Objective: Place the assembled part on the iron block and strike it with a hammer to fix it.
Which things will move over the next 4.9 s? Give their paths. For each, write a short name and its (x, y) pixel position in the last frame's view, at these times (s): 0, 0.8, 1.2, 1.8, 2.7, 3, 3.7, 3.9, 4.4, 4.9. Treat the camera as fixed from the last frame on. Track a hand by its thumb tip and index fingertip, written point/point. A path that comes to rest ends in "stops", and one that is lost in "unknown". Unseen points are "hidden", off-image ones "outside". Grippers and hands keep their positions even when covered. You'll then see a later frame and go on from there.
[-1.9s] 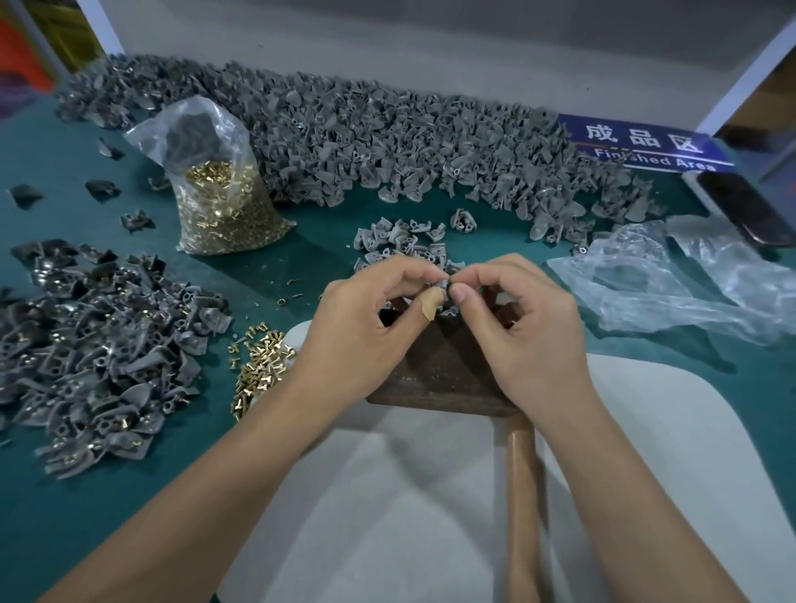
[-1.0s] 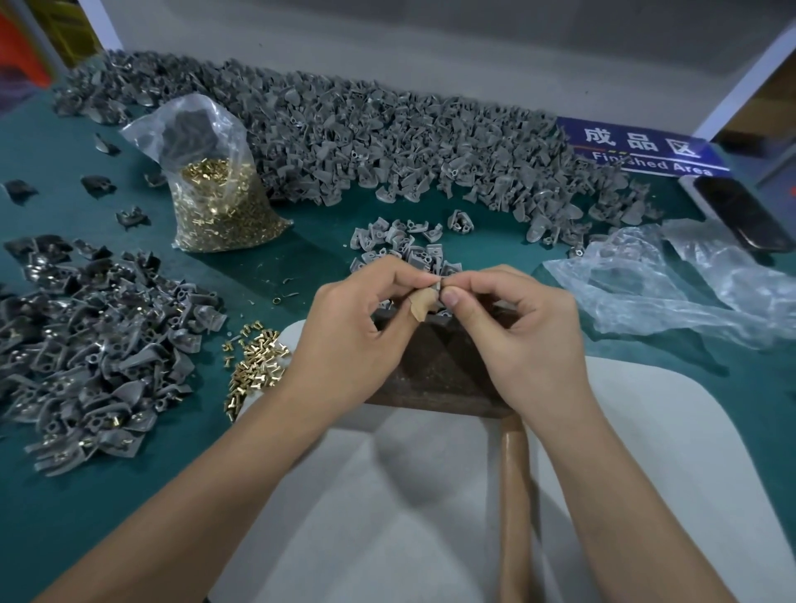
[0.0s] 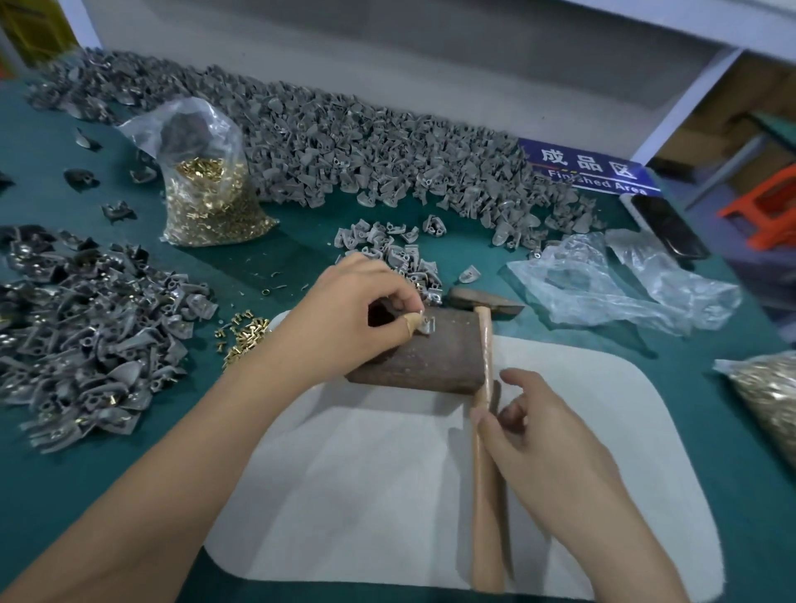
wooden-handled hammer: (485, 416) (556, 391) (551, 374) (522, 374) (514, 376) (527, 364) (509, 373) (518, 366) (523, 366) (514, 372)
left hand: (420, 320)/(419, 316) (403, 309)/(403, 306) (406, 310)/(404, 307) (403, 307)/(405, 304) (406, 304)/(406, 301) (405, 302)/(405, 299) (395, 312)/(402, 309) stops
right hand: (470, 412)/(493, 372) (520, 354)/(515, 348) (501, 321)/(503, 327) (474, 321)/(501, 351) (471, 325)/(500, 354) (479, 317)/(505, 348) (476, 321)/(493, 350) (489, 314)/(509, 348) (495, 318)/(511, 348) (482, 322)/(502, 349)

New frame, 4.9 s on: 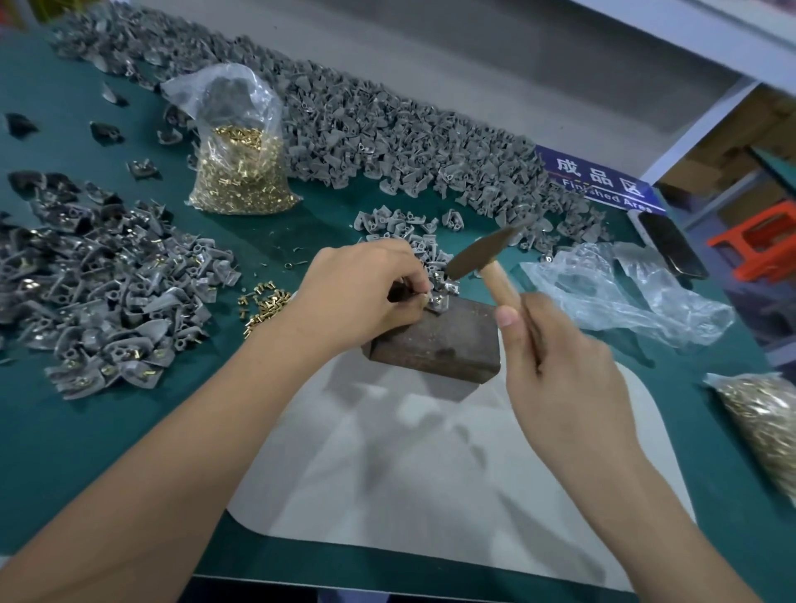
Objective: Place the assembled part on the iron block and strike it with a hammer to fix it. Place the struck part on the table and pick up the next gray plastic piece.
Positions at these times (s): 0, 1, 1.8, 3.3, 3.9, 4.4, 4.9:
wooden-handled hammer: (541, 358) (555, 372) (565, 400) (496, 394) hidden hidden hidden
small golden rivet: hidden hidden hidden hidden (385, 240) (465, 257) (470, 255)
left hand: (420, 295)/(425, 291) (422, 295)/(421, 289) (422, 296)/(422, 291) (168, 248)/(157, 245) (231, 201)/(231, 201) (382, 278)/(409, 264) (407, 272)/(413, 270)
right hand: (510, 311)/(523, 339) (505, 316)/(514, 342) (546, 380)/(533, 347) (233, 295)/(237, 294) (396, 243)/(381, 240) (473, 262)/(465, 255) (476, 259)/(472, 248)

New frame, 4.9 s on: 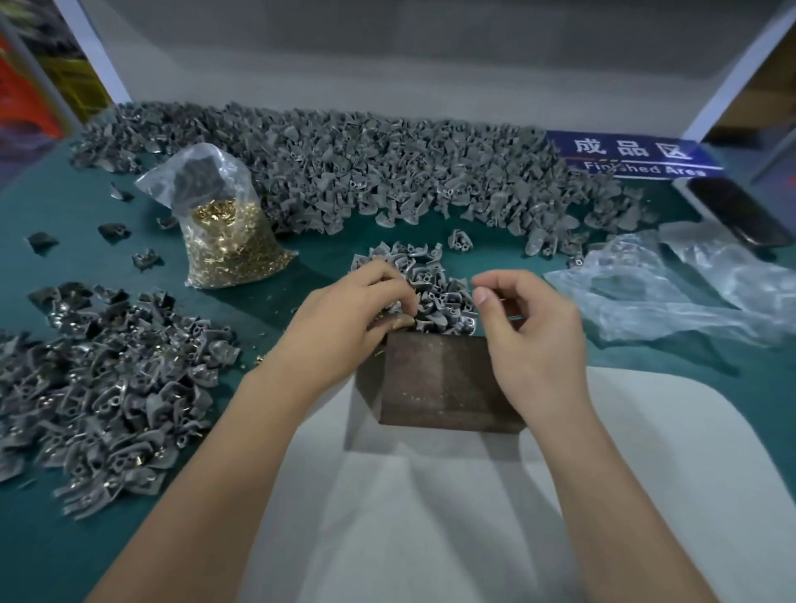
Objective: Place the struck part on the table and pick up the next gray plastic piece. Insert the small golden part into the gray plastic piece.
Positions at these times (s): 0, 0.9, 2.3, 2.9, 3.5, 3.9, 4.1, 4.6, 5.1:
gray plastic piece: hidden (411, 304) (428, 268) (439, 286) (444, 290) (448, 289) (445, 292) (442, 296) (452, 304)
small golden rivet: (473, 288) (468, 293) (446, 288) (446, 291) (449, 292) (455, 291) (451, 291) (447, 296) (456, 304)
left hand: (407, 318)/(414, 314) (405, 302)/(412, 290) (425, 280)/(422, 280) (436, 288)/(445, 264) (438, 292)/(447, 265) (447, 292)/(454, 271) (441, 293)/(448, 279) (436, 294)/(446, 284) (448, 303)/(449, 293)
right hand: (481, 290)/(473, 281) (474, 296)/(465, 288) (457, 289)/(455, 286) (456, 297)/(454, 289) (459, 294)/(455, 289) (462, 294)/(457, 290) (457, 297)/(453, 293) (457, 302)/(448, 296) (462, 311)/(455, 308)

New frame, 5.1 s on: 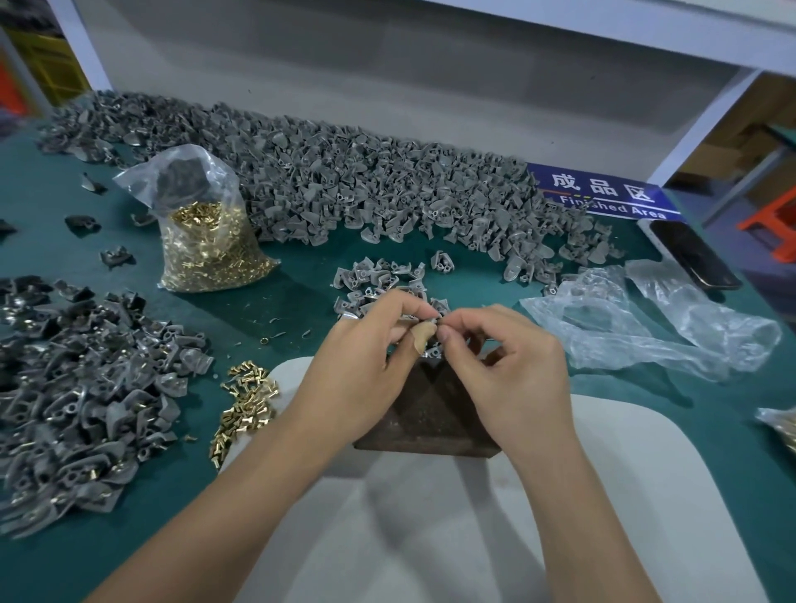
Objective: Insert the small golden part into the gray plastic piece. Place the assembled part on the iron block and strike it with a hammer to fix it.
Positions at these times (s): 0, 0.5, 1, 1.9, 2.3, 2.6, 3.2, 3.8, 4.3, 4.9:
wooden-handled hammer: hidden hidden hidden (575, 482) (629, 479) (583, 549) (546, 570) (534, 555) (540, 558) (552, 542)
gray plastic piece: (435, 326) (434, 328) (432, 320) (426, 377) stops
small golden rivet: (439, 326) (437, 328) (435, 320) (426, 374) (424, 372) (427, 374) hidden hidden hidden (423, 372)
left hand: (432, 325)/(434, 315) (429, 330)/(435, 321) (421, 318)/(425, 308) (413, 368)/(413, 367) (409, 370)/(408, 367) (408, 366)/(411, 366) (413, 363)/(412, 361) stops
right hand: (445, 333)/(438, 331) (441, 332)/(436, 328) (444, 325)/(443, 321) (543, 438)/(562, 424) (597, 395)/(569, 398) (532, 429)/(487, 420) (511, 448)/(472, 404) (505, 450)/(473, 401) (504, 446)/(472, 394) (510, 438)/(472, 401)

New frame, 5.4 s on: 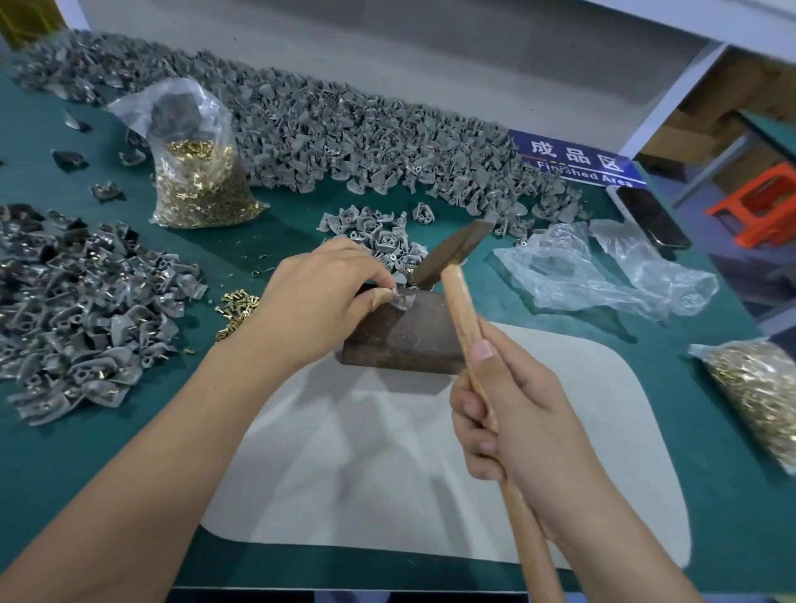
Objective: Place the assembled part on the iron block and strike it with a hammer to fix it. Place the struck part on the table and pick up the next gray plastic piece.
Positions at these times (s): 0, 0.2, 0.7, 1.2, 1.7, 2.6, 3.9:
wooden-handled hammer: (488, 392) (485, 396) (505, 411) (513, 392) (493, 395) stops
gray plastic piece: (403, 298) (400, 301) (400, 300) (401, 300) (175, 279) hidden hidden
left hand: (388, 287)/(391, 285) (388, 287)/(391, 285) (387, 290)/(391, 289) (387, 289)/(390, 289) (155, 277)/(153, 277) (109, 258)/(108, 264) (350, 269)/(342, 255)
right hand: (470, 340)/(439, 308) (462, 343)/(432, 316) (484, 328)/(456, 312) (489, 354)/(496, 298) (340, 305)/(337, 313) (195, 332)/(205, 328) (424, 268)/(423, 256)

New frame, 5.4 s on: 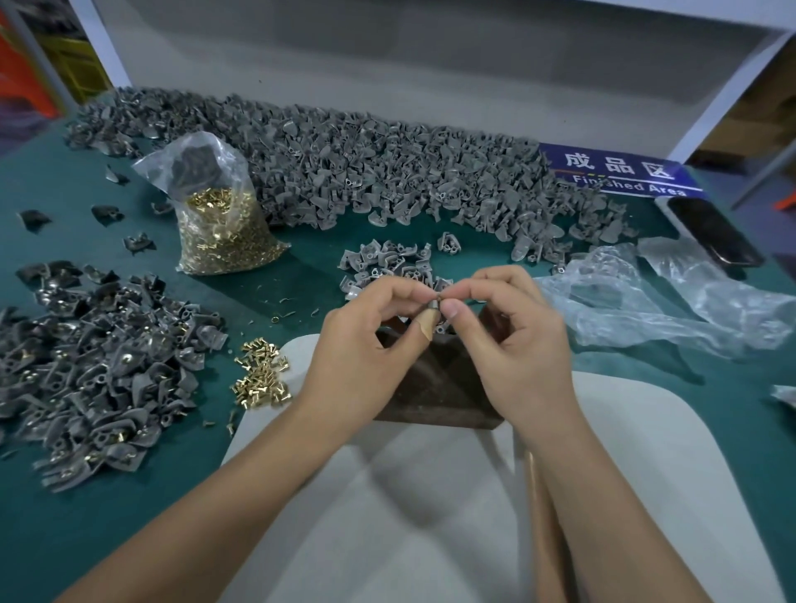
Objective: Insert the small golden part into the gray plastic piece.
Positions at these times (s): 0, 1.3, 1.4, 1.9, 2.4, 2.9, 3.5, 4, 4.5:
right hand: (449, 305)/(444, 297) (447, 316)/(442, 311) (448, 314)/(443, 308) (445, 306)/(442, 305) (448, 315)/(439, 310) (448, 315)/(438, 300) (451, 320)/(447, 318) (455, 308)/(451, 306) (462, 300)/(452, 287)

